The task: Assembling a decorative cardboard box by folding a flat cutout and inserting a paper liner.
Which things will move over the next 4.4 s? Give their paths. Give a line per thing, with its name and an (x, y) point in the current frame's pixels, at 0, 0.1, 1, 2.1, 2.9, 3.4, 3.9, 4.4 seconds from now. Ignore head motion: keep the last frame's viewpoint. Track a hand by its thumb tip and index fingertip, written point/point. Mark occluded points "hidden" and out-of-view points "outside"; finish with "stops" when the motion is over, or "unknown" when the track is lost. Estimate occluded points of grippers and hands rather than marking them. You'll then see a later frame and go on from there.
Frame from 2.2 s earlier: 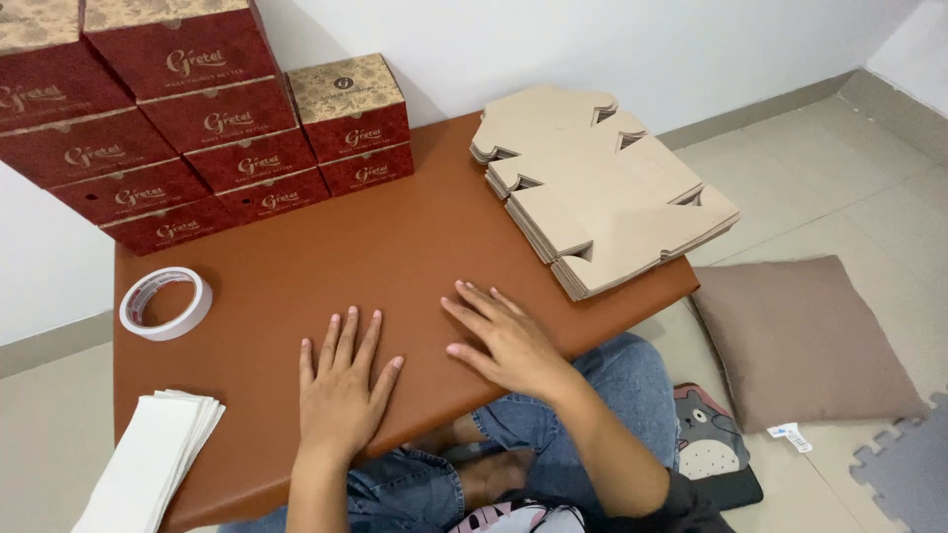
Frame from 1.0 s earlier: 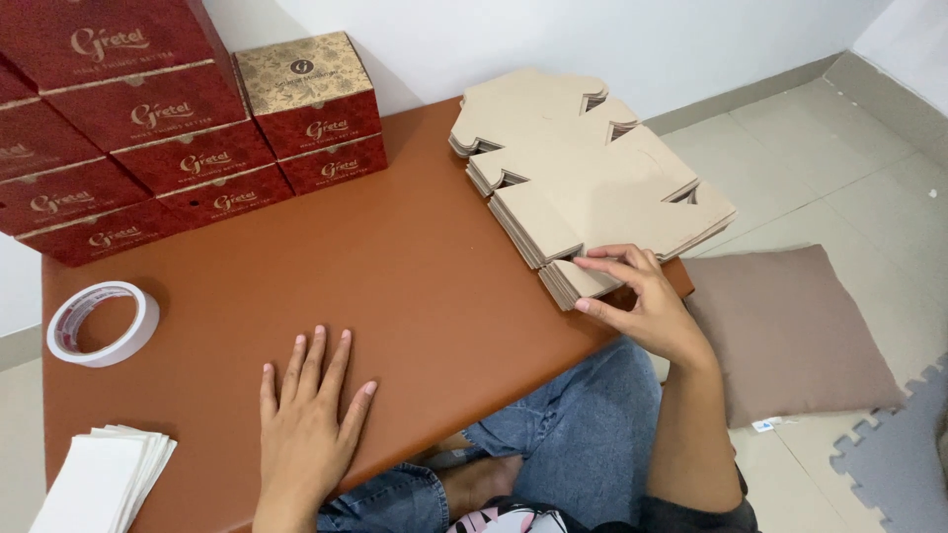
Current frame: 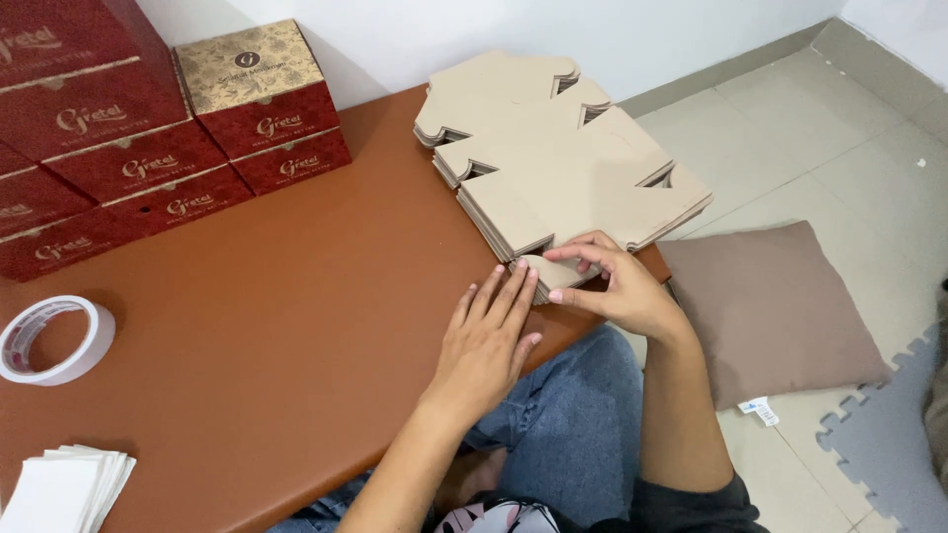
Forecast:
red and tan cardboard box cutout: (555, 163) (555, 164) (559, 164) (558, 166) (341, 345) (323, 354) (334, 317) (313, 318)
left hand: (537, 336)/(535, 271) (536, 337)/(534, 273) (541, 343)/(537, 279) (544, 346)/(536, 282) (254, 451)/(219, 433) outside/(312, 483) (294, 415)/(269, 407) (280, 442)/(288, 394)
right hand: (551, 301)/(548, 258) (552, 300)/(547, 259) (550, 297)/(546, 262) (553, 253)/(556, 256) outside/(385, 442) (474, 420)/(423, 409) (446, 356)/(450, 328) (332, 517)/(331, 429)

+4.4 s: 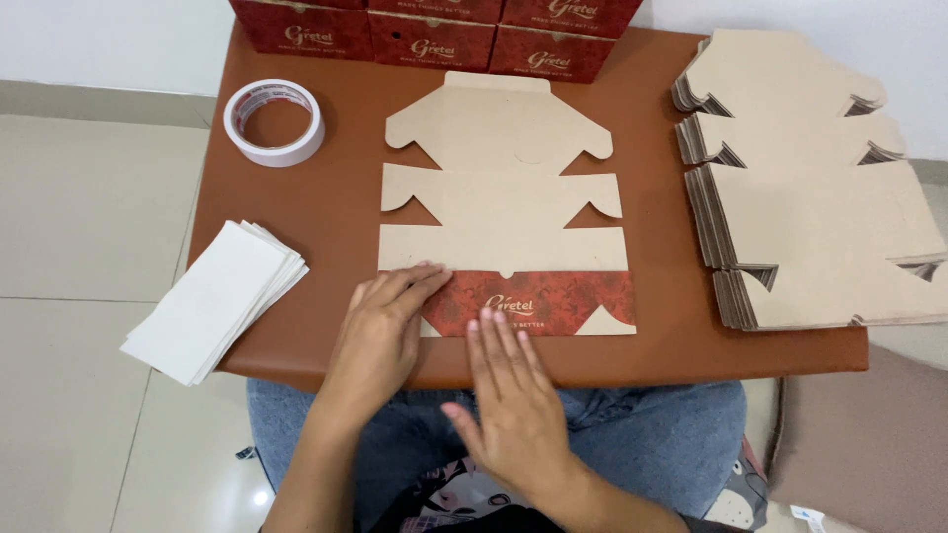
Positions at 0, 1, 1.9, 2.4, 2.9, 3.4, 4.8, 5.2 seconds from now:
red and tan cardboard box cutout: (504, 215) (498, 267) (495, 237) (494, 235) (490, 235) (485, 233) (513, 278) (505, 241)
left hand: (421, 312)/(445, 273) (370, 411)/(435, 346) (413, 266)/(382, 232) (412, 268)/(395, 209) (392, 279)/(408, 222) (505, 303)/(502, 245) (410, 322)/(452, 281) (432, 247)/(404, 219)
right hand: (442, 401)/(472, 324) (606, 398)/(589, 348) (587, 269)/(628, 199) (476, 306)/(504, 236) (500, 263)/(501, 205) (518, 278)/(514, 220) (641, 336)/(565, 293) (586, 249)/(590, 210)

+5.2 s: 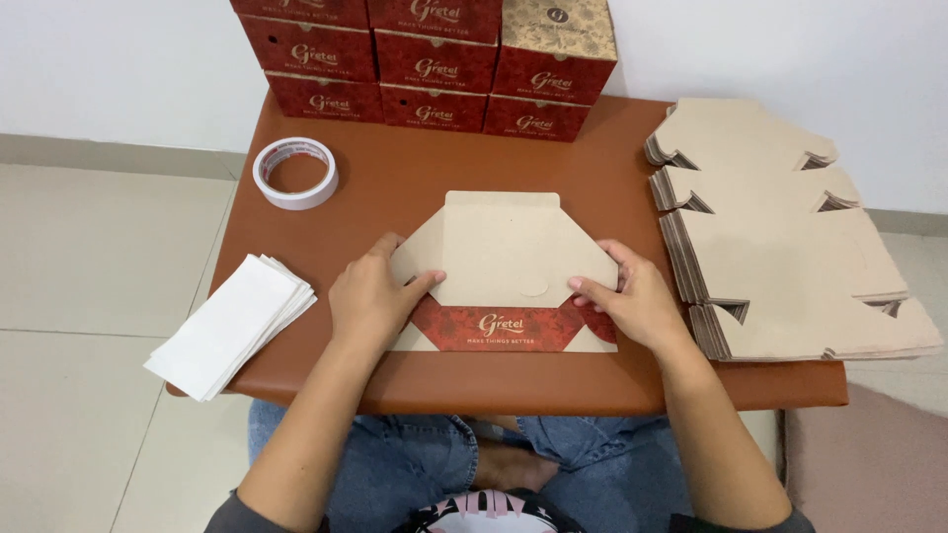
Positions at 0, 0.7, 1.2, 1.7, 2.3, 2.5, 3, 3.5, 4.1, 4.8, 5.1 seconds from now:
left hand: (435, 283)/(411, 258) (435, 294)/(428, 255) (425, 291)/(419, 248) (452, 303)/(446, 251) (462, 291)/(462, 244) (466, 279)/(469, 238) (468, 254)/(467, 220) (469, 273)/(463, 229) (467, 273)/(461, 227) (485, 284)/(496, 239) (487, 284)/(496, 240)
right hand: (575, 286)/(579, 251) (476, 317)/(504, 257) (473, 255)/(490, 210) (537, 310)/(558, 258) (573, 288)/(577, 248) (572, 267)/(577, 234) (546, 242)/(535, 226) (479, 273)/(472, 224) (562, 282)/(573, 240) (524, 329)/(532, 271) (525, 284)/(530, 240)

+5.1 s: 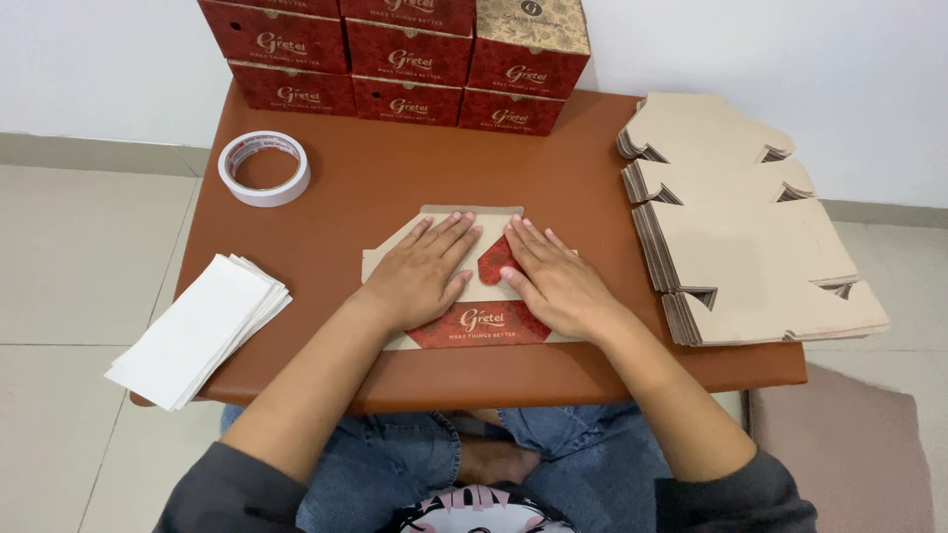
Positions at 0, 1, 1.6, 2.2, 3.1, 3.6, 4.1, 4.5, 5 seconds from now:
left hand: (468, 275)/(476, 232) (437, 294)/(416, 237) (478, 291)/(440, 237) (467, 291)/(416, 215) (435, 257)/(435, 183) (445, 305)/(459, 276) (422, 291)/(426, 250) (421, 279)/(391, 195) (431, 293)/(446, 262)
right hand: (506, 274)/(510, 232) (501, 331)/(512, 278) (507, 329)/(514, 279) (542, 314)/(555, 244) (592, 273)/(583, 259) (547, 285)/(527, 277) (543, 332)/(526, 302) (548, 322)/(533, 307) (556, 317)/(534, 307)

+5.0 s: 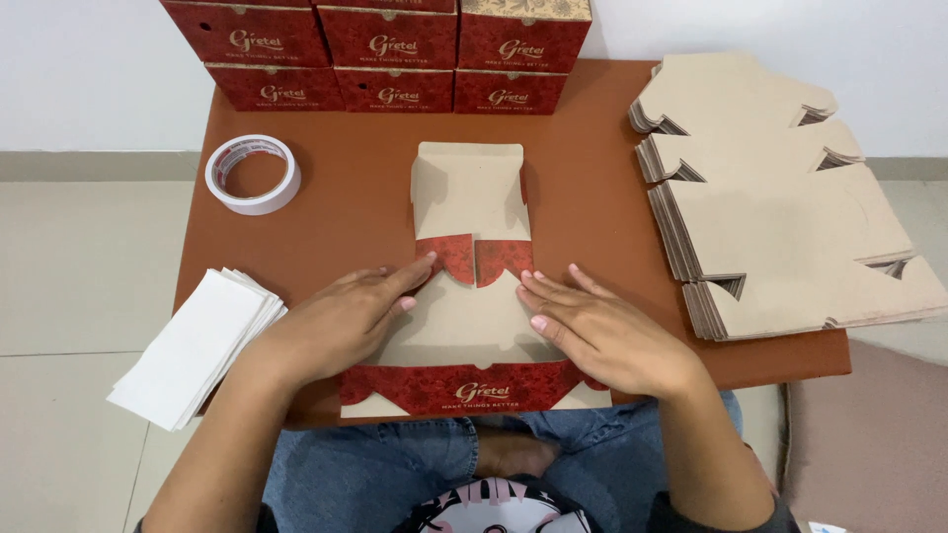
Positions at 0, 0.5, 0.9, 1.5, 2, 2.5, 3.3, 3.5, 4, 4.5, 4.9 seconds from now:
left hand: (406, 295)/(426, 260) (430, 263)/(435, 244) (392, 308)/(401, 318) (382, 435)/(399, 410) (477, 443)/(450, 400) (500, 393)/(493, 318) (498, 400)/(496, 320) (497, 402)/(495, 322) (436, 381)/(339, 333) (461, 407)/(449, 345) (463, 343)/(440, 277)
right hand: (542, 316)/(523, 303) (538, 312)/(529, 307) (540, 305)/(526, 296) (574, 422)/(573, 378) (627, 358)/(621, 331) (550, 375)/(550, 330) (501, 307)/(511, 260) (511, 376)/(516, 318) (516, 395)/(526, 333) stops

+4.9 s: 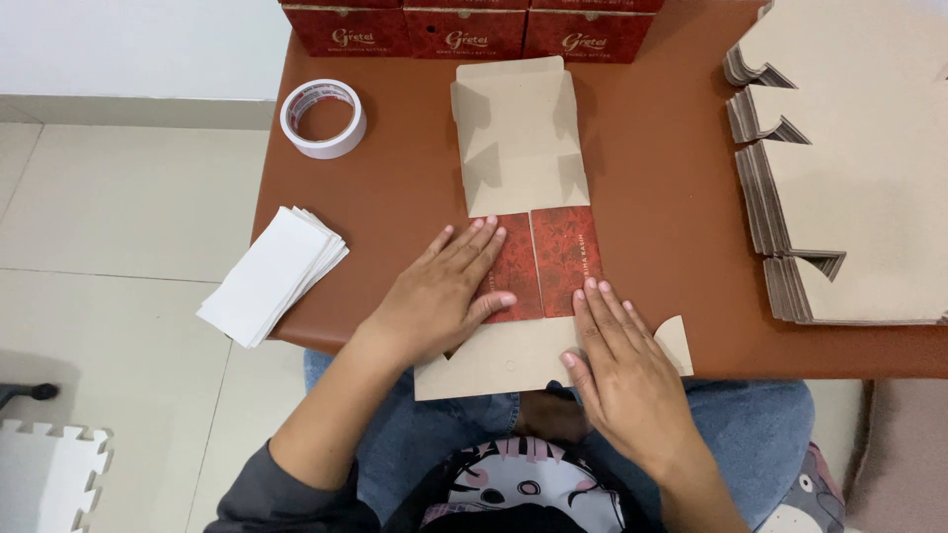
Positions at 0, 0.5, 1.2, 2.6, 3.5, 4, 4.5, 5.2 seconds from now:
red and tan cardboard box cutout: (529, 237) (528, 228) (528, 219) (533, 214) (537, 210) (525, 236) (545, 233) (552, 213)
left hand: (514, 298)/(495, 228) (501, 321)/(478, 248) (555, 381)/(561, 325) (441, 396)/(393, 354) (508, 381)/(500, 322) (501, 412)/(474, 347) (530, 377)/(498, 317) (552, 304)/(558, 248)
right hand: (565, 353)/(582, 295) (564, 344)/(584, 280) (662, 382)/(680, 339) (560, 384)/(564, 344) (554, 381)/(564, 323) (595, 392)/(638, 347) (673, 378)/(729, 341) (689, 318)/(685, 305)

